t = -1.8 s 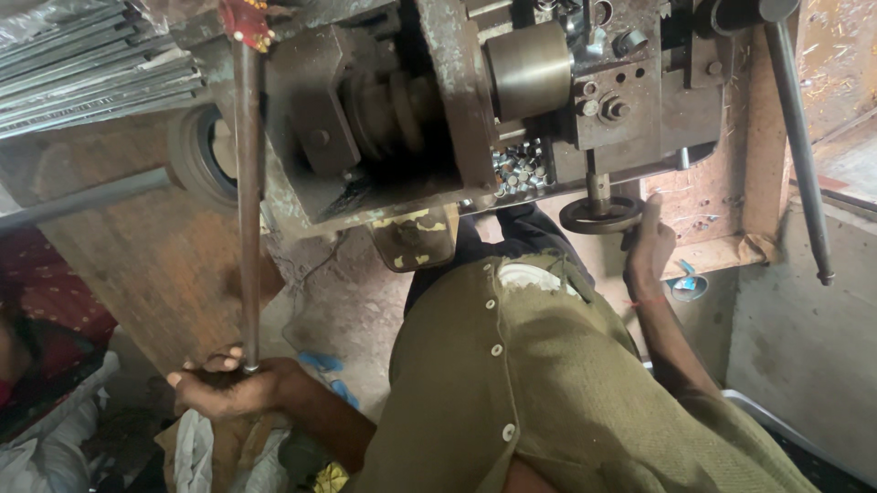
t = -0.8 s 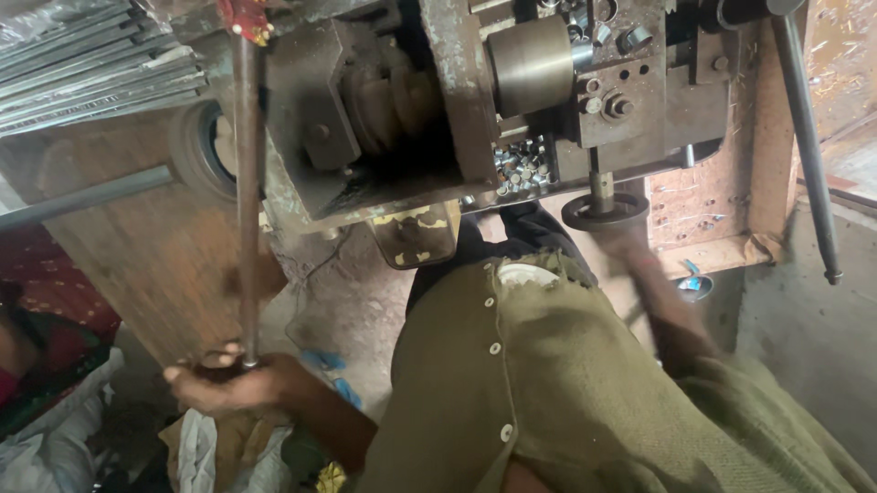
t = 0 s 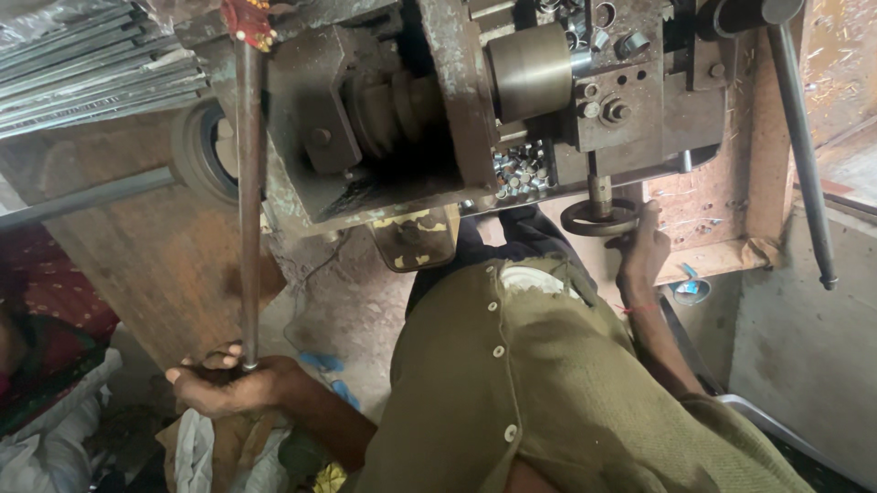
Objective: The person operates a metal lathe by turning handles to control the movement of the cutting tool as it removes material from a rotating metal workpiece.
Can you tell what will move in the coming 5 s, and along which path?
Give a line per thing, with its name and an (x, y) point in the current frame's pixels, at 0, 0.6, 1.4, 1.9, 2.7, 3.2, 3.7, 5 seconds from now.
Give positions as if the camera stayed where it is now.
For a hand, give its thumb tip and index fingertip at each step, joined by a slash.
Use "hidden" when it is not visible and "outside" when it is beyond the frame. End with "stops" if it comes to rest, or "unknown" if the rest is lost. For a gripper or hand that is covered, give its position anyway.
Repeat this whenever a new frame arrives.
left hand: (207, 361)/(166, 365) (195, 375)/(171, 363) (209, 377)/(166, 386) (201, 368)/(165, 363) (200, 379)/(170, 364) (182, 387)/(176, 360) (213, 361)/(171, 365) (170, 382)/(181, 363)
right hand: (655, 204)/(620, 209) (670, 198)/(629, 235) (564, 228)/(573, 221) (608, 236)/(598, 231) (669, 202)/(627, 230) (662, 202)/(625, 236) (618, 229)/(611, 236) (652, 206)/(613, 209)

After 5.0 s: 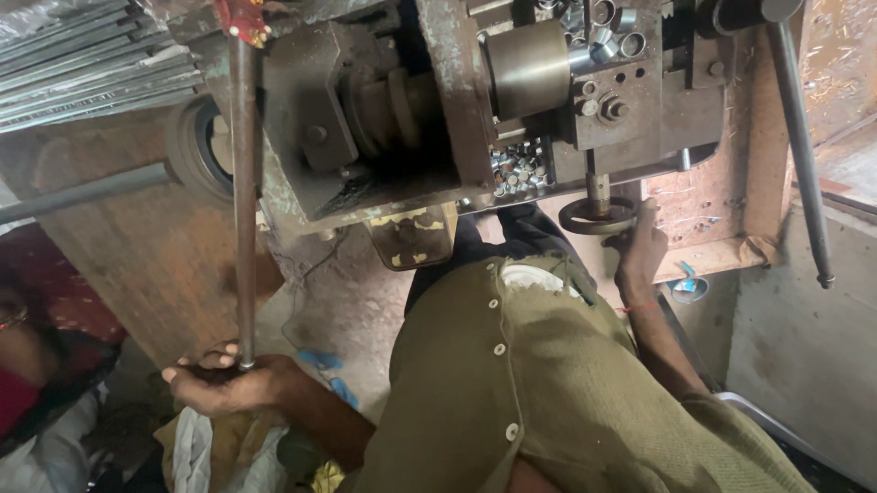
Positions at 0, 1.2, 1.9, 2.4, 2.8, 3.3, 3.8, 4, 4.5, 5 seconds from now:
left hand: (168, 380)/(180, 361) (204, 360)/(159, 370) (179, 378)/(157, 366) (205, 368)/(166, 364) (207, 371)/(169, 363) (210, 361)/(165, 363) (230, 348)/(182, 370) (228, 351)/(184, 367) (204, 359)/(165, 361) (192, 381)/(169, 361)
right hand: (653, 202)/(614, 206) (597, 240)/(588, 244) (615, 226)/(607, 216) (650, 203)/(616, 209) (671, 199)/(637, 235) (560, 230)/(563, 229) (578, 232)/(574, 221) (586, 219)/(585, 212) (585, 224)/(582, 222) (661, 202)/(618, 211)

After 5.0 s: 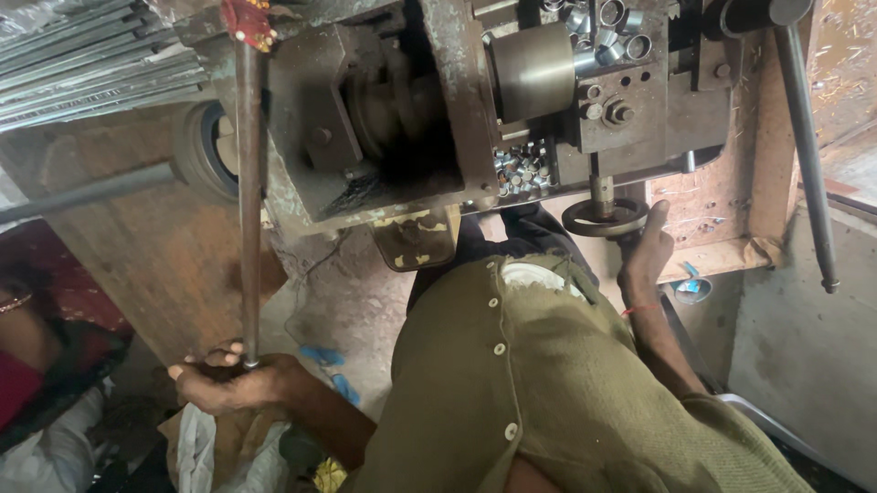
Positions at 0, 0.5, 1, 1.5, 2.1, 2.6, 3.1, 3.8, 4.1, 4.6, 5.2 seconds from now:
left hand: (195, 380)/(173, 360) (207, 371)/(173, 361) (215, 360)/(173, 363) (231, 363)/(190, 369) (172, 376)/(198, 357) (195, 383)/(182, 359) (216, 362)/(177, 365) (207, 372)/(167, 369) (196, 379)/(197, 370) (175, 377)/(182, 353) (188, 378)/(175, 353)
right hand: (665, 204)/(621, 213) (675, 200)/(635, 236) (611, 225)/(607, 226) (590, 224)/(588, 219) (579, 236)/(576, 237) (671, 205)/(625, 217) (674, 200)/(635, 235) (589, 246)/(587, 252) (601, 223)/(601, 213) (591, 225)/(589, 214) (676, 203)/(633, 229)

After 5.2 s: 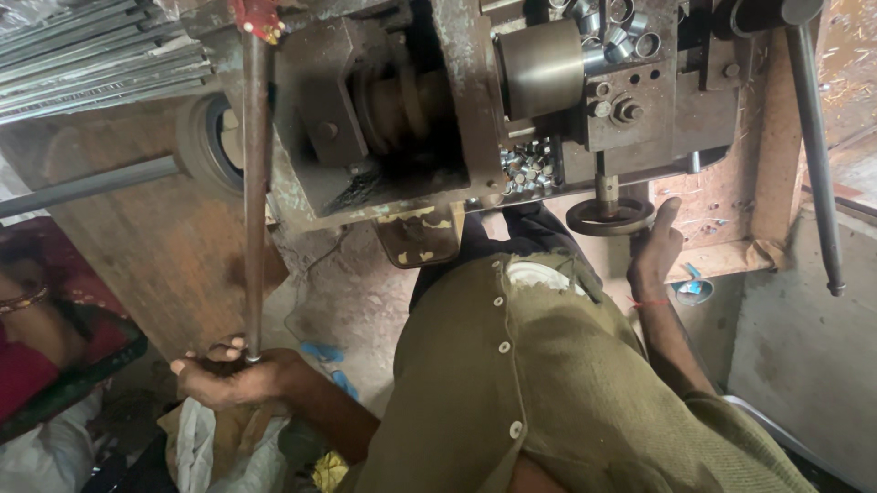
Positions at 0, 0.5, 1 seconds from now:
right hand: (678, 201)/(635, 228) (582, 226)/(579, 239) (572, 249)/(567, 250)

